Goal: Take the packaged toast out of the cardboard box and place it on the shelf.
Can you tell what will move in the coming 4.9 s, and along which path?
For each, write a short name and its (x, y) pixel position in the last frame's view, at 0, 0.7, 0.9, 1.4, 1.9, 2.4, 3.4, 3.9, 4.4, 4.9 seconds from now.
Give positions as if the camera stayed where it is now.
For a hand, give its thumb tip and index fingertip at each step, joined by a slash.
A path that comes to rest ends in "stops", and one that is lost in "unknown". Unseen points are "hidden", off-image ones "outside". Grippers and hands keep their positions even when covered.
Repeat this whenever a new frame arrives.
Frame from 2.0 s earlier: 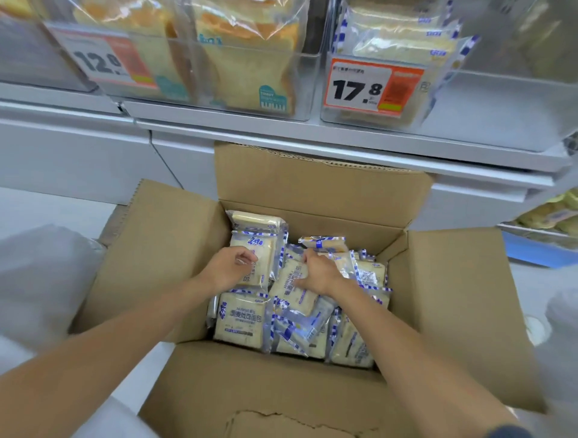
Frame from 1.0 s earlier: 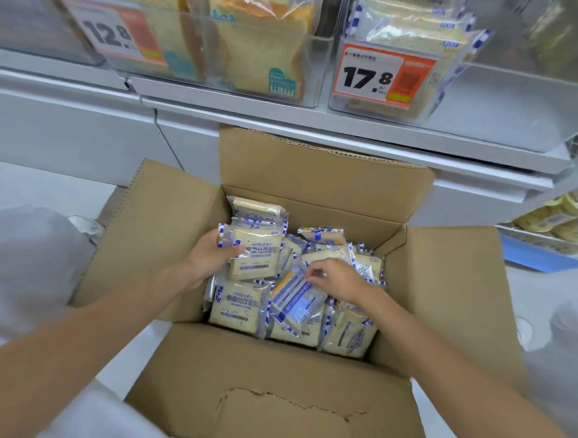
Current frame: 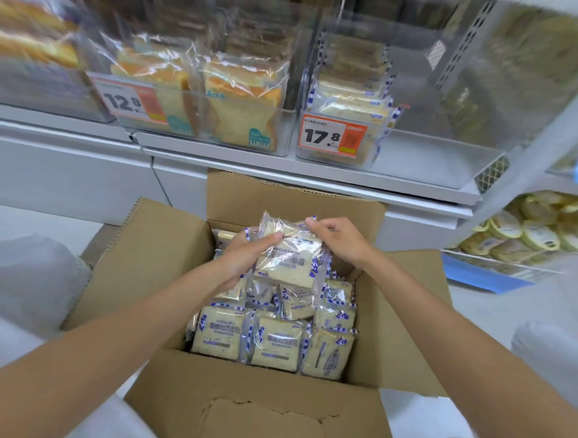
toast packet with blue-checked edges: (275, 237) (305, 217) (305, 209) (333, 161) (386, 71) (379, 65) (377, 81) (392, 95) (372, 114) (363, 115)
toast packet with blue-checked edges: (292, 259) (327, 191) (333, 181) (387, 163) (506, 54) (470, 86) (456, 102) (456, 97) (451, 100) (439, 97)
left hand: (286, 230)/(263, 228) (310, 182)/(302, 197) (318, 190)/(307, 188) (358, 130)/(350, 134) (357, 45)/(371, 42) (342, 41)/(357, 39) (361, 98)/(374, 51) (409, 105)/(410, 54) (401, 122)/(387, 79) (399, 78)/(381, 75)
right hand: (304, 219)/(323, 244) (329, 191)/(322, 214) (327, 194)/(338, 189) (387, 171)/(400, 128) (490, 75)/(540, 74) (462, 104)/(498, 102) (452, 116)/(481, 116) (453, 109)/(483, 112) (448, 115)/(477, 114) (438, 97)/(462, 86)

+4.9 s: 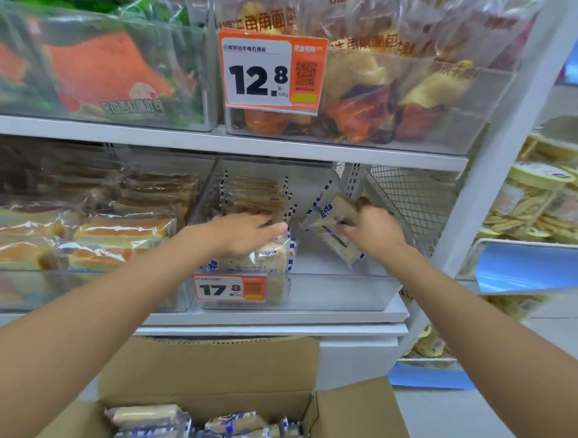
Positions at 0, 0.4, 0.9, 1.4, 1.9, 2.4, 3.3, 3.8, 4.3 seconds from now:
toast packet with blue-checked edges: (264, 257) (266, 263) (266, 263) (265, 254) (267, 255) (247, 268) stops
toast packet with blue-checked edges: (337, 224) (313, 204) (310, 200) (315, 201) stops
left hand: (288, 224)/(278, 212) (281, 229)/(276, 216) (281, 225)/(279, 211) (251, 255)/(274, 235) (267, 302)/(277, 245) (224, 254)/(238, 240) (217, 237)/(227, 215) (209, 235)/(213, 205) (214, 238)/(223, 223)
right hand: (336, 224)/(355, 212) (312, 205)/(315, 187) (313, 204)/(311, 179) (289, 253)/(286, 247) (292, 238)/(288, 237) (268, 248)/(280, 219) (243, 234)/(271, 217) (252, 209)/(275, 197) (234, 235)/(254, 206)

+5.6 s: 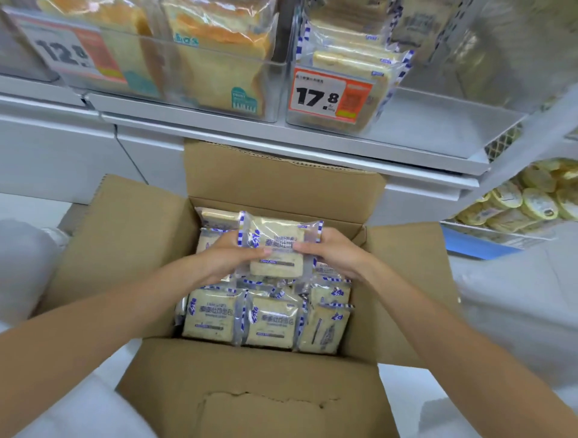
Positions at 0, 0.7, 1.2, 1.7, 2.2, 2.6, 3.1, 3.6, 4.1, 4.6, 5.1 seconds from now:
toast packet with blue-checked edges: (277, 247) (249, 242) (242, 222) (255, 212) (368, 189) (488, 39) (422, 19) (418, 21) hidden hidden hidden
toast packet with blue-checked edges: (323, 328) (273, 266) (277, 232) (273, 237) (374, 144) outside (409, 51) (405, 51) (421, 35) (421, 39) (421, 39)
toast packet with blue-checked edges: (330, 294) (330, 294) (330, 294) (330, 294) (330, 294) (330, 294) (330, 294) (330, 294) (330, 294) (330, 294) (319, 306)
left hand: (274, 250)/(256, 238) (262, 252)/(258, 254) (249, 234)/(254, 233) (266, 232)/(257, 229) (351, 134)/(335, 146) outside (385, 33)/(381, 4) (385, 31)/(378, 4) (395, 30)/(376, 14) (283, 201)/(276, 206) (260, 261)/(264, 252)
right hand: (290, 248)/(295, 251) (283, 254)/(286, 252) (295, 236)/(299, 226) (269, 236)/(295, 185) (368, 161)/(364, 145) (486, 18)/(502, 14) (399, 59)/(448, 36) (395, 47)/(451, 23) (421, 47)/(449, 21) (333, 216)/(326, 212) (316, 286)/(312, 289)

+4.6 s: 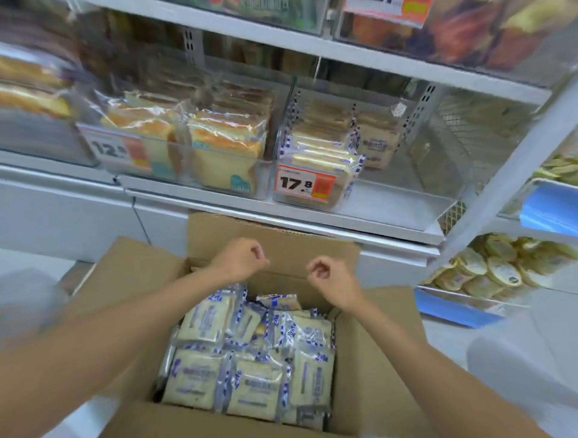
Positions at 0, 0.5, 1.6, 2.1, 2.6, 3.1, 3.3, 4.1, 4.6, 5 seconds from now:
toast packet with blue-checked edges: (312, 377) (302, 371) (264, 307) (353, 186) (387, 160) (377, 155) (379, 157) stops
left hand: (269, 264)/(263, 267) (247, 320)/(251, 312) (256, 290)/(250, 277) (340, 211)/(330, 166) (344, 155)/(331, 136) (344, 155)/(330, 139) (344, 154)/(332, 138) (343, 154)/(338, 141) (232, 289)/(231, 296) (224, 325)/(225, 327)
right hand: (313, 278)/(306, 274) (300, 348)/(296, 351) (267, 305)/(267, 293) (349, 207)/(370, 182) (385, 168)/(394, 145) (361, 149)/(370, 121) (363, 153)/(382, 115) (369, 148)/(375, 137) (305, 300)/(303, 298) (261, 379)/(264, 360)

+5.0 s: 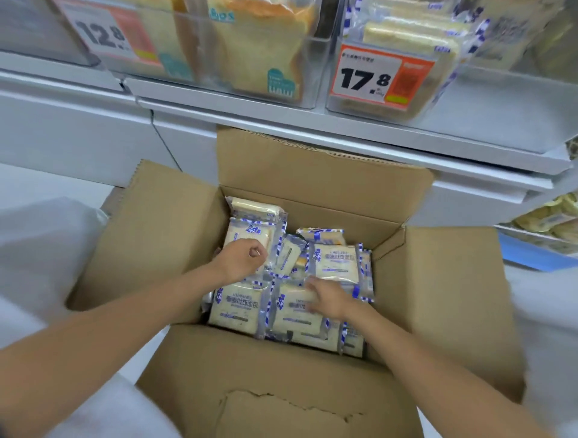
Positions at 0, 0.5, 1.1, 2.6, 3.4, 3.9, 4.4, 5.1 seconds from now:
toast packet with blue-checked edges: (297, 310) (264, 258) (279, 225) hidden hidden hidden hidden hidden
toast packet with blue-checked edges: (318, 335) (318, 324) (325, 244) (483, 53) (490, 52) (496, 55) stops
toast packet with blue-checked edges: (335, 263) (335, 263) (335, 263) (335, 263) (335, 263) (335, 263) (326, 267) (288, 265)
left hand: (264, 259)/(265, 261) (264, 248)/(252, 244) (292, 220)/(284, 223) (442, 8)/outside (442, 9)/outside (366, 180)/(355, 174) (269, 262)/(269, 261) (283, 258)/(266, 254)
right hand: (303, 311)/(305, 293) (323, 306)/(324, 291) (346, 243)/(345, 231) (471, 65)/outside (476, 62)/outside (398, 184)/(396, 176) (330, 273)/(354, 252) (325, 286)/(326, 261)

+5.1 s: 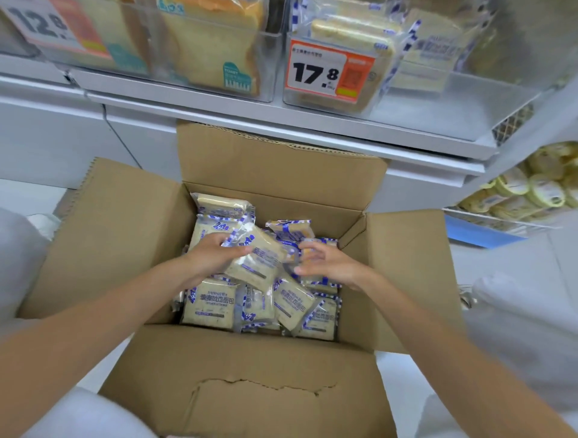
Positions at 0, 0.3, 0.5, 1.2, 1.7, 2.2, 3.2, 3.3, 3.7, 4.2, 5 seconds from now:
toast packet with blue-checked edges: (258, 257) (232, 257) (235, 258) (290, 190) outside hidden hidden hidden hidden hidden hidden
toast packet with blue-checked edges: (291, 302) (290, 301) (291, 301) (318, 215) outside (425, 78) (444, 64) stops
toast packet with blue-checked edges: (258, 305) (258, 305) (258, 305) (258, 305) (258, 305) (258, 305) (258, 305) (258, 305) (258, 305) (263, 289) (186, 235)
left hand: (252, 250)/(235, 248) (224, 248)/(208, 241) (229, 250)/(210, 240) (313, 209)/(299, 192) (466, 16)/outside (396, 45)/(375, 10) (357, 101)/(345, 86) (314, 150)/(303, 138) (212, 257)/(208, 255) (205, 258)/(207, 257) (180, 238)/(180, 228)
right hand: (293, 273)/(294, 251) (293, 306)/(295, 290) (295, 312)/(295, 294) (322, 214)/(316, 180) outside (424, 86)/(428, 27) (404, 74)/(406, 70) (356, 139)/(354, 136) (273, 268)/(272, 254) (272, 275)/(276, 266) (232, 295)/(243, 274)

